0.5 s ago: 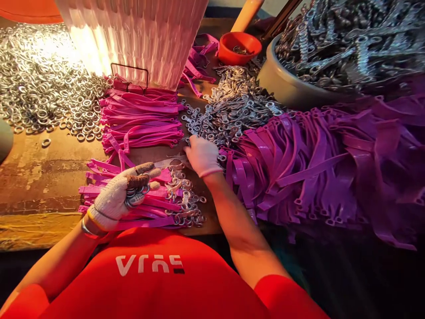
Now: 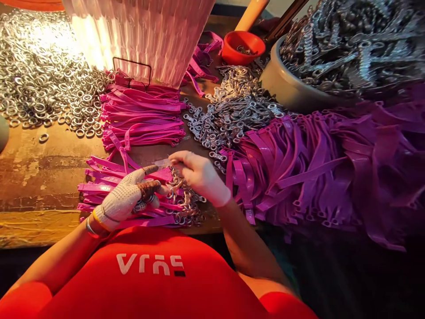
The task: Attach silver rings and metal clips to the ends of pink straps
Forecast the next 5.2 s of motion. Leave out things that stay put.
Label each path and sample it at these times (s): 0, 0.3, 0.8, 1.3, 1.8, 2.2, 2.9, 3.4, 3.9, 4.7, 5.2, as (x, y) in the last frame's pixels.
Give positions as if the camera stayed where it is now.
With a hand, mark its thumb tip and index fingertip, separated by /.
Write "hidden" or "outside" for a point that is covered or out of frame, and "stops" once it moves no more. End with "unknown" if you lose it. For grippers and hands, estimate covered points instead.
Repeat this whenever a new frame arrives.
bunch of silver rings: (140, 204) (140, 211) (140, 202) (142, 192) (143, 182) (144, 174) hidden hidden (123, 180) (144, 200) (144, 201)
pink strap: hidden hidden hidden hidden hidden (172, 148) (175, 160) (161, 164) (152, 171) hidden hidden
metal clip: (170, 163) (163, 187) (164, 180) (182, 156) (184, 160) (169, 167) (167, 182) hidden hidden hidden hidden
left hand: (163, 181)/(163, 172) (162, 184)/(161, 190) (162, 175)/(155, 189) (179, 142)/(177, 150) (178, 108)/(182, 105) (162, 155)/(156, 169) (162, 181)/(155, 191) (148, 188)/(151, 192) (134, 166)/(142, 157) (160, 175)/(160, 180) (162, 181)/(164, 181)
right hand: (177, 164)/(168, 160) (157, 190)/(149, 189) (163, 182)/(159, 184) (185, 158)/(179, 165) (185, 159)/(177, 155) (172, 167)/(164, 162) (162, 187)/(162, 170) (156, 191)/(164, 183) (212, 139)/(216, 137) (162, 186)/(154, 171) (161, 179)/(162, 171)

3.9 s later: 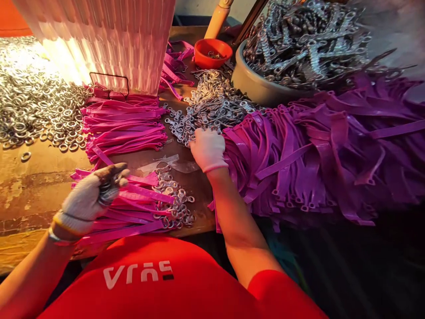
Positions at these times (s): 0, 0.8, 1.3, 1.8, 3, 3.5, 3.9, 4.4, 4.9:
bunch of silver rings: (107, 191) (128, 209) (129, 210) (129, 215) hidden hidden hidden hidden (104, 198)
pink strap: hidden hidden hidden hidden hidden (137, 150) (136, 161) (133, 162) hidden
metal clip: hidden (146, 186) (150, 181) hidden (157, 170) (145, 173) (149, 182) hidden hidden
left hand: (117, 176)/(124, 167) (142, 183)/(144, 187) (143, 188)/(148, 187) (149, 190)/(144, 201) (140, 111)/(141, 111) (141, 167)/(137, 181) (149, 188)/(141, 200) (145, 196)/(145, 201) (112, 168)/(125, 172)
right hand: (193, 141)/(197, 139) (145, 193)/(136, 179) (142, 186)/(144, 178) (146, 196)/(138, 189) (156, 172)/(150, 169) (148, 176)/(143, 171) (149, 188)/(144, 177) (145, 197)/(152, 189) (192, 157)/(194, 156)

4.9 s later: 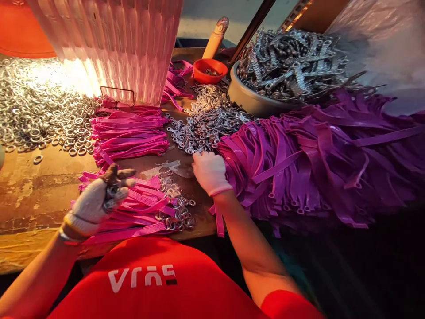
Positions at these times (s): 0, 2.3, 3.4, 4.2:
pink strap: hidden hidden (137, 161) (134, 185)
metal clip: hidden (159, 175) (148, 182) hidden
left hand: (120, 169)/(132, 173) (162, 126)/(162, 120) (148, 191)/(145, 196) (114, 185)/(115, 182)
right hand: (194, 163)/(196, 161) (156, 177)/(153, 183) (150, 186)/(146, 177) (156, 195)/(164, 191)

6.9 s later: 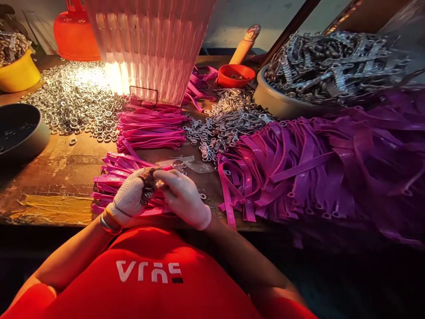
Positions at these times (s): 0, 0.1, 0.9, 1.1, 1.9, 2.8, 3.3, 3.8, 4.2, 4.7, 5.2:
bunch of silver rings: (147, 194) (147, 195) hidden hidden hidden hidden hidden hidden hidden (138, 185) (141, 183)
pink strap: hidden hidden hidden hidden hidden (144, 151) (135, 158) (134, 160) (145, 176) hidden hidden
metal clip: hidden (165, 179) (160, 178) (161, 177) (178, 157) (167, 169) (160, 176) hidden hidden hidden hidden
left hand: (159, 175)/(160, 171) (161, 175)/(163, 173) (158, 174)/(153, 188) (160, 174)/(155, 184) unknown
right hand: (160, 185)/(148, 178) (166, 180)/(160, 170) (160, 178)/(155, 178) (162, 177)/(161, 182) (179, 156)/(174, 162) (164, 171)/(161, 168) (162, 176)/(158, 170) (159, 186)/(165, 183) (170, 187)/(181, 184) (203, 151)/(203, 150) (159, 171)/(155, 160)

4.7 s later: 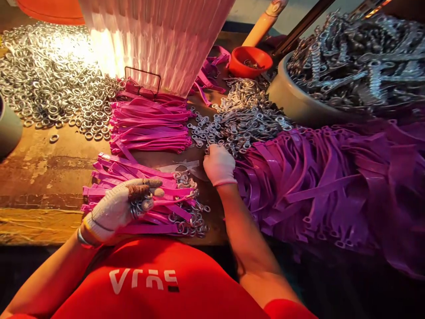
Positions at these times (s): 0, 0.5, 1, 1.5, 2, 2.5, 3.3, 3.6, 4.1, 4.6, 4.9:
bunch of silver rings: (137, 207) (142, 206) (145, 216) hidden hidden hidden hidden hidden hidden (132, 200) (142, 199)
pink strap: hidden hidden hidden hidden hidden hidden (152, 165) (146, 165) (138, 168) hidden hidden
metal clip: hidden (167, 186) (174, 180) (181, 173) (188, 167) (188, 174) (172, 187) (167, 192) hidden hidden hidden
left hand: (153, 182)/(160, 184) (156, 194)/(153, 195) (161, 198)/(155, 178) (168, 186)/(168, 181) (178, 131)/(179, 131) unknown
right hand: (208, 156)/(209, 153) (164, 193)/(160, 176) (164, 199)/(153, 185) (168, 191)/(169, 198) (189, 169)/(181, 167) (190, 174)/(183, 166) (174, 191)/(166, 184) (166, 197)/(161, 182) (164, 206)/(169, 199) (198, 160)/(202, 158) (192, 165)/(189, 164)

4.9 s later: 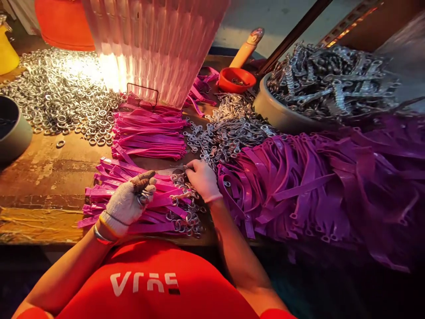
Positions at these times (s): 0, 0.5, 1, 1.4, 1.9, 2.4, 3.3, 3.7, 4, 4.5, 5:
bunch of silver rings: (141, 197) (143, 205) (145, 215) (142, 214) (139, 214) hidden hidden hidden hidden hidden hidden
pink strap: hidden hidden hidden hidden hidden hidden hidden (158, 127) (157, 147) (151, 154) (150, 156)
metal clip: (181, 168) (175, 174) (166, 183) (168, 185) hidden hidden (171, 173) (176, 167) (171, 171) (162, 177) hidden
left hand: (147, 180)/(153, 173) (148, 185)/(153, 177) (156, 191)/(162, 187) (160, 202)/(160, 179) (150, 186)/(155, 192) (158, 186)/(151, 196) (183, 122)/(184, 124) (175, 142)/(169, 153) (163, 166)/(158, 178) (158, 182)/(157, 187) (158, 188)/(160, 191)
right hand: (189, 168)/(186, 167) (148, 197)/(137, 191) (162, 185)/(162, 175) (165, 188)/(161, 178) (160, 189)/(152, 178) (160, 188)/(155, 188) (169, 177)/(164, 171) (180, 167)/(171, 159) (168, 174)/(163, 169) (161, 186)/(159, 169) (161, 192)/(166, 187)

